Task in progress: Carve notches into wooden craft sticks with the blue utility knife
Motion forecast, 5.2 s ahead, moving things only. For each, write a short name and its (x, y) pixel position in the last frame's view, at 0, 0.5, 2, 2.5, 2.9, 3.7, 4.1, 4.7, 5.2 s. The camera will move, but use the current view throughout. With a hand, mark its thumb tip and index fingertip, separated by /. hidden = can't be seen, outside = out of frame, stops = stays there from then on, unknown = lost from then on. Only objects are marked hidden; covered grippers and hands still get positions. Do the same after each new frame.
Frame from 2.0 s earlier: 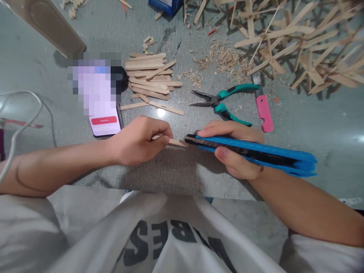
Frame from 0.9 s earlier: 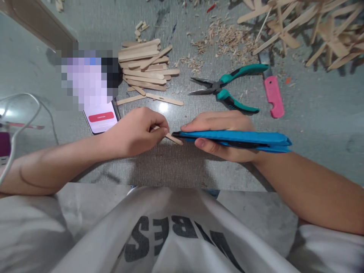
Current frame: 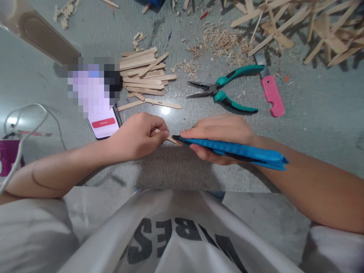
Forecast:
blue utility knife: (232, 150) (236, 150) (250, 122) (245, 135) (237, 152) (256, 132) (266, 129) (241, 156) (256, 149)
wooden craft stick: (170, 138) (171, 139) (171, 133) (171, 134) (170, 130) (170, 124) (172, 126) (173, 123) (177, 126)
left hand: (165, 134)/(161, 143) (167, 134)/(162, 142) (167, 129)/(164, 136) (168, 128)/(164, 137) (166, 125)/(163, 135) (163, 119)/(162, 129) (165, 123)/(164, 129) (162, 120)/(166, 124) (172, 139)/(168, 139)
right hand: (191, 146)/(180, 143) (193, 147)/(181, 144) (199, 128)/(188, 123) (194, 138)/(184, 129) (192, 147)/(180, 136) (258, 141)/(185, 134) (280, 130)/(194, 138) (220, 176)/(170, 140) (242, 165)/(180, 132)

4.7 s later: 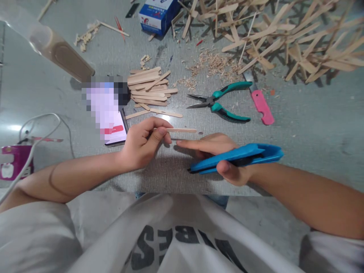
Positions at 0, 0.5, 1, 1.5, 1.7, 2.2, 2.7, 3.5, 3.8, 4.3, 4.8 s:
blue utility knife: (236, 158) (247, 150) (242, 148) (236, 145) (233, 144) (231, 148) (231, 141) (229, 147) (229, 147) (228, 152) (226, 164)
wooden craft stick: (176, 130) (180, 133) (176, 132) (175, 133) (175, 134) (174, 149) (176, 153) (176, 152) (176, 153) (176, 150) (178, 148)
left hand: (167, 127)/(171, 131) (176, 144)/(171, 145) (174, 150)/(178, 122) (175, 149)/(176, 125) (175, 149)/(177, 125) (173, 137)/(173, 135) (173, 139)/(173, 141) (170, 137)/(173, 143) stops
right hand: (220, 174)/(174, 145) (237, 164)/(183, 137) (250, 162)/(189, 151) unknown

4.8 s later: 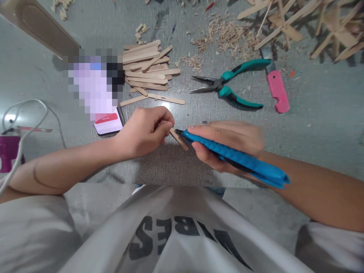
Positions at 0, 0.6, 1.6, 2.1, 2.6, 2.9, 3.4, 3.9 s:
blue utility knife: (234, 158) (229, 160) (240, 125) (242, 118) (244, 128) (242, 133) (244, 125) (236, 151)
left hand: (169, 125)/(170, 132) (172, 127)/(170, 128) (169, 122)/(168, 123) (170, 124)/(170, 126) stops
right hand: (191, 145)/(181, 142) (190, 144)/(179, 140) (195, 123)/(188, 119) (192, 122)/(187, 123) (197, 124)/(188, 122) (194, 130)/(185, 128) (197, 124)/(189, 122) (188, 145)/(181, 141)

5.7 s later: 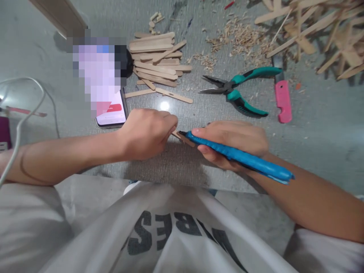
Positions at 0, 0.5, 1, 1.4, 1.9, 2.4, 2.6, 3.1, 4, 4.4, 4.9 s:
blue utility knife: (237, 156) (232, 154) (231, 157) (233, 159) (240, 157) (248, 135) (247, 131) (250, 127) (263, 123) (272, 129) (268, 136)
wooden craft stick: (180, 137) (181, 137) (181, 138) (181, 138) (181, 138) (182, 139) (182, 140) (184, 135) (186, 131) stops
left hand: (167, 129)/(164, 132) (164, 131)/(164, 131) (168, 130)/(164, 134) (168, 128)/(163, 135) (170, 126)/(162, 135) (171, 126)/(165, 135) (171, 127)/(165, 135) (173, 122)/(166, 133) (178, 119)/(172, 130) stops
right hand: (193, 148)/(186, 138) (196, 146)/(186, 137) (190, 148)/(185, 140) (196, 148)/(190, 139) (198, 147)/(188, 141) (202, 133)/(195, 125) (201, 130)/(194, 125) (207, 124)/(198, 121) (217, 120)/(203, 119) (218, 123)/(207, 117) (214, 132)/(203, 122)

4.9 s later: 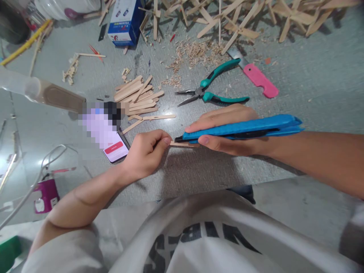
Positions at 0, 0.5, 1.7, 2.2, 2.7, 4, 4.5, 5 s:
blue utility knife: (240, 130) (235, 148) (239, 125) (241, 121) hidden (233, 167) (233, 167) (231, 169)
right hand: (196, 141)/(184, 136) (193, 153)/(179, 150) (194, 139)/(182, 134) (197, 136)/(183, 129) unknown

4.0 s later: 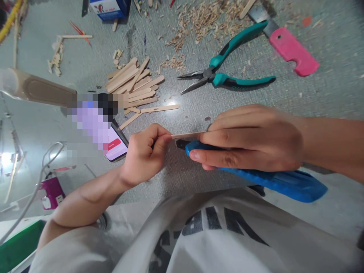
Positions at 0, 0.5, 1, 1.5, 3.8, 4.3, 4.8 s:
blue utility knife: (253, 171) (253, 171) (247, 171) (249, 176) hidden (238, 173) (242, 175)
left hand: (166, 135)/(169, 143) (166, 135)/(169, 143) (167, 139)/(169, 148) (167, 139)/(169, 149) (169, 135)/(161, 151) (168, 134)/(159, 151) (166, 131)/(162, 149)
right hand: (206, 159)/(194, 156) (200, 156)/(201, 157) (203, 158)/(191, 155) (202, 161)/(192, 157) unknown

